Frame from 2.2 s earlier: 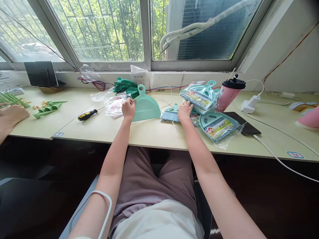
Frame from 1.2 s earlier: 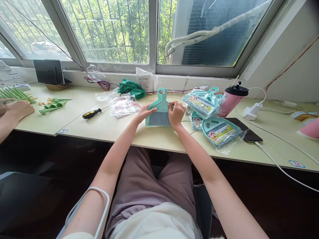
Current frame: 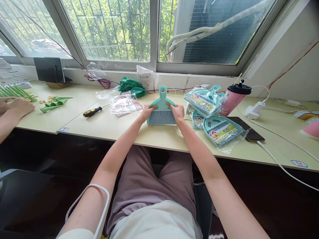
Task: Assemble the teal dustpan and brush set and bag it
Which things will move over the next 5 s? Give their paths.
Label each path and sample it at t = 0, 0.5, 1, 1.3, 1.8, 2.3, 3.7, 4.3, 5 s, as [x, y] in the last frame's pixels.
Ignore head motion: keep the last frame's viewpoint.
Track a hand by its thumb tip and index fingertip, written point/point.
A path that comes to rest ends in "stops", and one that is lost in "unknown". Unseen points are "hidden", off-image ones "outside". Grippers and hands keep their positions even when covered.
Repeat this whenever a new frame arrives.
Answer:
teal dustpan: [162, 110] [145, 101] [149, 104] [154, 107] [159, 106] [158, 104] [163, 99] [170, 96] [152, 109]
small teal hand brush: [162, 110] [146, 102] [150, 105] [155, 108] [158, 104] [157, 102] [161, 96] [168, 93] [149, 107]
colorful printed label card: hidden [167, 116] [169, 101] [164, 102] [162, 109] [163, 107] [167, 102] [173, 100] [158, 110]
clear plastic bag: [124, 103] [124, 103] [124, 103] [124, 103] [124, 103] [124, 103] [124, 103] [126, 102] [129, 95]
left hand: [159, 106]/[158, 107] [141, 100]/[139, 99] [145, 103]/[143, 101] [153, 103]/[151, 102] [154, 103]/[154, 104] [155, 110]/[153, 103] [149, 98]/[154, 102] [129, 105]/[127, 105] [117, 100]/[118, 97]
right hand: [166, 100]/[168, 109] [163, 116]/[163, 111] [175, 98]/[172, 97] [163, 108]/[159, 106] [155, 116]/[154, 109] [158, 113]/[155, 107] [166, 104]/[168, 105] [172, 102]/[174, 103] [159, 112]/[159, 111]

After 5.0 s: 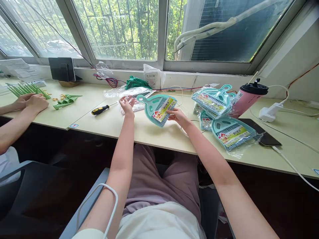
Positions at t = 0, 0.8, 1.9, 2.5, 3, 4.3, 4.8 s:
teal dustpan: [159, 108] [163, 107] [169, 98] [168, 100] [171, 103] stops
small teal hand brush: [155, 106] [160, 105] [168, 95] [166, 97] [170, 100] stops
colorful printed label card: [164, 110] [167, 108] [172, 103] [172, 105] [175, 107] [177, 105] [177, 105]
clear plastic bag: [136, 94] [135, 90] [161, 87] [164, 91] [168, 95] stops
left hand: [124, 99]/[124, 96] [127, 95]/[126, 94] [158, 102]/[152, 91] [163, 110]/[156, 92] [166, 114]/[160, 94] [169, 109]/[164, 101] [169, 113]/[162, 100]
right hand: [165, 112]/[166, 111] [169, 111]/[169, 109] [172, 105]/[174, 105] [177, 102]/[175, 105] [180, 102]/[179, 105] [185, 99]/[182, 100] [176, 104]/[179, 102]

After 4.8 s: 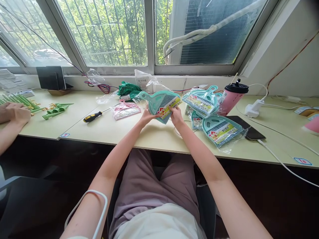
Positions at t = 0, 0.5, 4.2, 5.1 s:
teal dustpan: [163, 105] [163, 105] [184, 98] [186, 97]
small teal hand brush: [161, 103] [161, 104] [183, 95] [185, 95]
colorful printed label card: [168, 108] [169, 109] [186, 105] [188, 104]
clear plastic bag: [159, 100] [159, 100] [184, 95] [186, 95]
left hand: [162, 116]/[154, 104] [160, 110]/[155, 104] [170, 103]/[177, 110] [177, 110]/[175, 108]
right hand: [168, 107]/[170, 104] [169, 109]/[172, 104] [192, 103]/[191, 102] [194, 104]/[193, 102]

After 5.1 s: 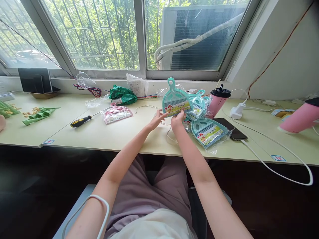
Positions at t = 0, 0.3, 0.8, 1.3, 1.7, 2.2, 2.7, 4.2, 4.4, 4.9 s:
teal dustpan: [176, 102] [168, 103] [161, 103] [162, 102] [164, 102] [163, 102] [168, 101] [155, 100] [165, 100] [162, 104]
small teal hand brush: [175, 99] [167, 100] [160, 101] [161, 100] [163, 100] [162, 100] [167, 98] [153, 97] [164, 98] [160, 101]
colorful printed label card: [178, 108] [170, 109] [164, 108] [165, 107] [167, 108] [166, 108] [171, 105] [160, 105] [167, 105] [164, 108]
clear plastic bag: [175, 100] [168, 101] [160, 102] [161, 101] [163, 101] [163, 101] [168, 100] [155, 98] [165, 99] [161, 103]
left hand: [168, 113]/[166, 112] [166, 112]/[161, 109] [158, 108]/[155, 107] [160, 110]/[156, 109] [162, 111]/[156, 110] [163, 111]/[156, 110] [170, 119]/[164, 113] [157, 98]/[162, 100] [144, 98]/[153, 102] [156, 112]/[155, 108]
right hand: [184, 108]/[183, 106] [176, 106]/[176, 105] [163, 110]/[168, 104] [165, 110]/[170, 107] [168, 109]/[171, 106] [167, 108]/[171, 106] [170, 107]/[175, 104] [162, 106]/[165, 101] [168, 107]/[171, 102] [166, 109]/[170, 107]

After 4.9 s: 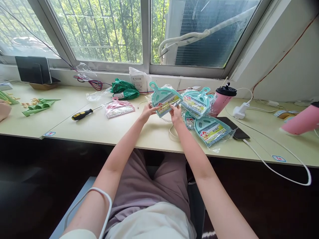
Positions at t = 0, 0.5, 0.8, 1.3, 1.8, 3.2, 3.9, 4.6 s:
teal dustpan: [165, 100] [164, 101] [163, 100] [163, 99] [141, 103] [150, 106] [155, 104] [153, 104]
small teal hand brush: [164, 97] [163, 99] [162, 98] [162, 97] [140, 101] [149, 103] [155, 101] [153, 102]
colorful printed label card: [167, 104] [167, 105] [166, 105] [165, 104] [143, 105] [152, 109] stops
clear plastic bag: [165, 98] [164, 100] [163, 99] [163, 99] [141, 103] [150, 106] [155, 104] [153, 103]
left hand: [160, 107]/[158, 104] [160, 108]/[159, 104] [160, 108]/[159, 104] [157, 107]/[155, 103] [132, 108]/[132, 108] [142, 114]/[142, 111] [147, 113]/[146, 103] [147, 108]/[147, 107]
right hand: [170, 105]/[173, 103] [168, 105]/[172, 102] [168, 105]/[171, 102] [169, 105]/[170, 104] [159, 110]/[155, 100] [162, 106]/[161, 103] [164, 110]/[165, 108] [162, 109]/[164, 108]

